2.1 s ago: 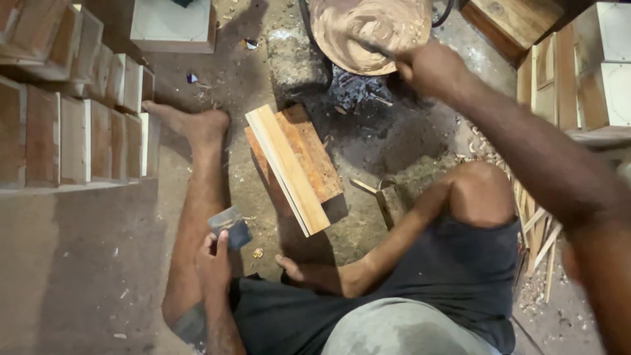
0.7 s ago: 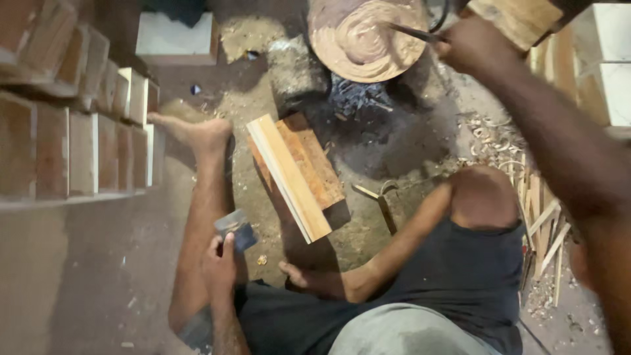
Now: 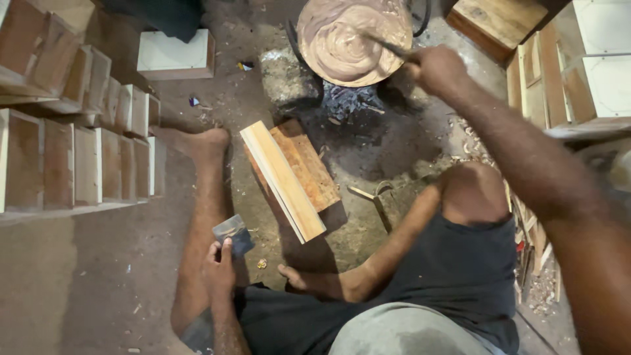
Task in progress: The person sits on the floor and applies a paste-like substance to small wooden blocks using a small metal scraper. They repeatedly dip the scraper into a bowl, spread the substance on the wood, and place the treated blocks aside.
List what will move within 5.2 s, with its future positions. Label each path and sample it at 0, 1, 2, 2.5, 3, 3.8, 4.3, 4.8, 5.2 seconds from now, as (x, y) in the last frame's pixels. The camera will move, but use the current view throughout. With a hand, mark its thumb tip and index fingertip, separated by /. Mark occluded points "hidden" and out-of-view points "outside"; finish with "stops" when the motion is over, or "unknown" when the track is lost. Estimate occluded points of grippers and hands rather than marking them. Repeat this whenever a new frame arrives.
small metal scraper: (234, 237) (227, 229) (225, 237) (227, 237) (218, 236) (324, 208) (367, 76) (341, 70) (309, 105)
long dark metal stirring rod: (402, 53) (447, 95) (485, 107) (493, 124) (478, 118) (459, 100) stops
pale wooden box block: (283, 181) (283, 181) (283, 181) (283, 181) (283, 181) (283, 181) (276, 177) (279, 169) (274, 169)
left hand: (229, 240)/(229, 246) (221, 233)/(222, 238) (220, 242)/(219, 250) (221, 242)/(221, 249) (214, 242)/(208, 244) (312, 220)/(313, 223) (306, 195)/(250, 169) (292, 176)/(258, 164) (270, 177)/(257, 167)
right hand: (409, 66)/(405, 57) (465, 111)/(463, 96) (521, 127)/(509, 124) (528, 134)/(522, 156) (497, 149)/(503, 133) (373, 212)/(358, 202) (377, 80)/(380, 76) (345, 70)/(342, 66) (316, 106)/(314, 105)

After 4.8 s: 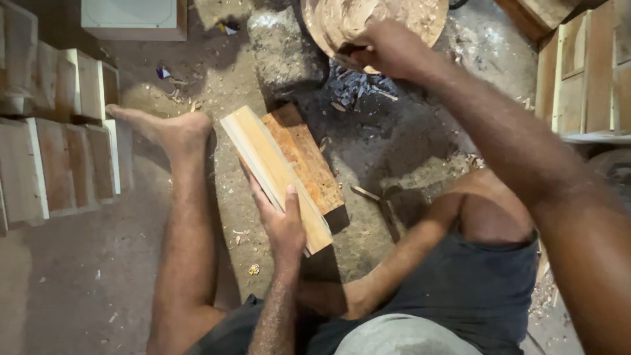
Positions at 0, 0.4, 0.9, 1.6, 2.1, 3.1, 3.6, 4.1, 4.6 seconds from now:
small metal scraper: (350, 55) (314, 103) (251, 83) (294, 111) (352, 208) (325, 92) (255, 79) (284, 170) (328, 229)
pale wooden box block: (277, 178) (262, 179) (260, 177) (266, 174) (282, 172) (262, 181) (263, 172) (255, 168) (271, 164)
left hand: (292, 187)/(251, 171) (266, 187)/(249, 171) (263, 186)/(252, 170) (260, 179)/(251, 162) (263, 159)/(277, 129) (264, 191)/(250, 175) (267, 182)/(250, 168) (262, 180)/(247, 165) (269, 161)/(243, 146)
right hand: (356, 56)/(352, 50) (324, 107)/(320, 102) (264, 103)/(250, 90) (314, 130)/(289, 121) (361, 231)/(347, 215) (333, 99)/(334, 86) (266, 91)/(250, 76) (306, 189)/(280, 183) (333, 254)/(313, 234)

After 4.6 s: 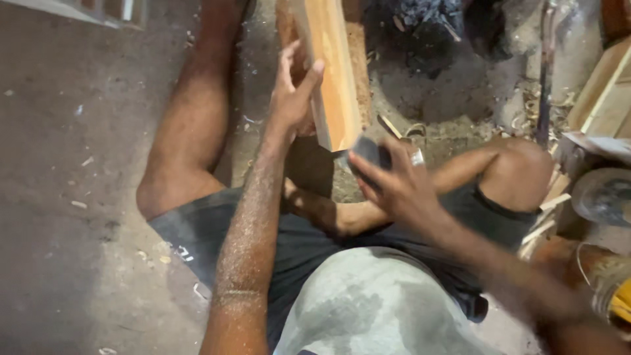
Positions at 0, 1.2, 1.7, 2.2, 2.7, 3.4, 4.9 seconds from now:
small metal scraper: (367, 156) outside outside (386, 88) (362, 59) (376, 113) outside
pale wooden box block: (330, 67) (322, 68) (328, 61) (327, 57) (325, 56) (318, 60) (338, 70)
left hand: (322, 65)/(292, 40) (326, 103)/(285, 55) (329, 97)/(297, 54) (326, 97)/(297, 56) (324, 89)/(297, 48) (304, 71)/(288, 37) (335, 70)/(317, 50)
right hand: (362, 183)/(351, 156) outside outside (381, 128)/(364, 101) (351, 100)/(339, 70) (384, 119)/(366, 107) (367, 27)/outside

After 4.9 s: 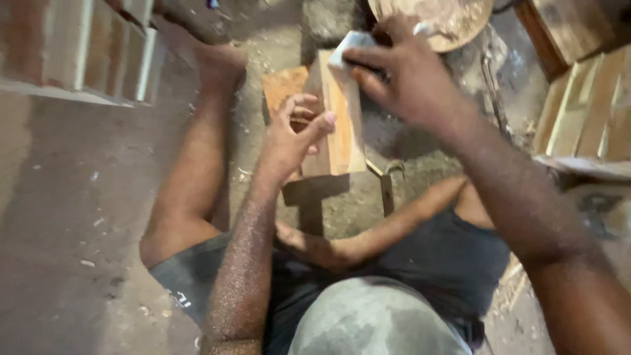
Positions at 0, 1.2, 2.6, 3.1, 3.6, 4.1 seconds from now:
small metal scraper: (353, 51) (402, 146) (342, 154) (354, 69) (387, 156) (418, 7)
pale wooden box block: (336, 114) (323, 98) (307, 110) (318, 102) (324, 116) (310, 117)
left hand: (333, 115)/(317, 99) (344, 162)/(297, 141) (287, 88)/(288, 91) (294, 85)/(295, 91) (303, 104)/(324, 86) (325, 113)/(282, 105)
right hand: (358, 79)/(352, 53) (416, 163)/(404, 152) (346, 177)/(334, 159) (354, 102)/(346, 91) (399, 181)/(394, 160) (425, 10)/outside

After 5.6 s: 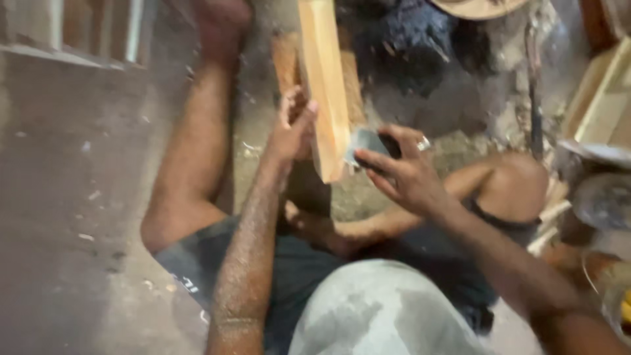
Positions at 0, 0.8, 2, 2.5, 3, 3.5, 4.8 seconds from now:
small metal scraper: (370, 147) (382, 153) outside (353, 2) (385, 128) (359, 47) (390, 126)
pale wooden box block: (324, 89) (327, 94) (336, 73) (327, 69) (334, 68) (327, 67) (357, 93)
left hand: (313, 107)/(304, 90) (349, 39)/(318, 30) (315, 118)/(272, 68) (315, 103)/(293, 69) (315, 100)/(298, 69) (315, 100)/(301, 71) (356, 76)/(330, 41)
right hand: (370, 180)/(358, 161) (383, 175)/(382, 150) (458, 13)/(460, 5) (369, 39)/(347, 4) (381, 153)/(369, 125) (345, 91)/(340, 59) (406, 132)/(388, 128)

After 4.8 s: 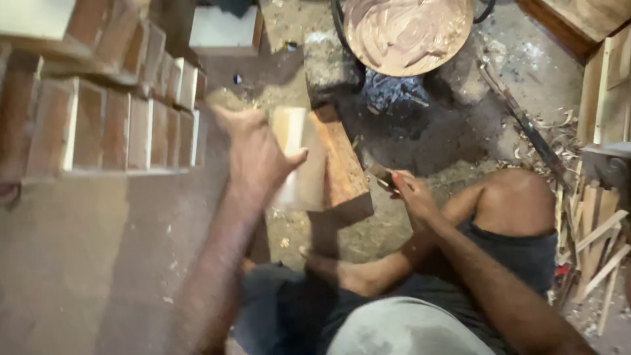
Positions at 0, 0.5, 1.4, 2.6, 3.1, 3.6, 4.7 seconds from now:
small metal scraper: (381, 175) (374, 171) (339, 196) (419, 183) (417, 53) (396, 66) (327, 137)
pale wooden box block: (296, 160) (289, 162) (294, 158) (320, 170) (319, 171) (318, 158) (318, 158)
left hand: (308, 147)/(284, 130) (284, 176)/(280, 159) (293, 170)/(284, 150) (295, 158)/(287, 138) (300, 173)/(295, 171) (265, 164)/(249, 153) (262, 152)/(245, 142)
right hand: (394, 177)/(382, 177) (387, 177)/(380, 156) (345, 214)/(326, 193) (432, 189)/(423, 186) (432, 62)/(442, 55) (413, 64)/(420, 44) (337, 147)/(332, 146)

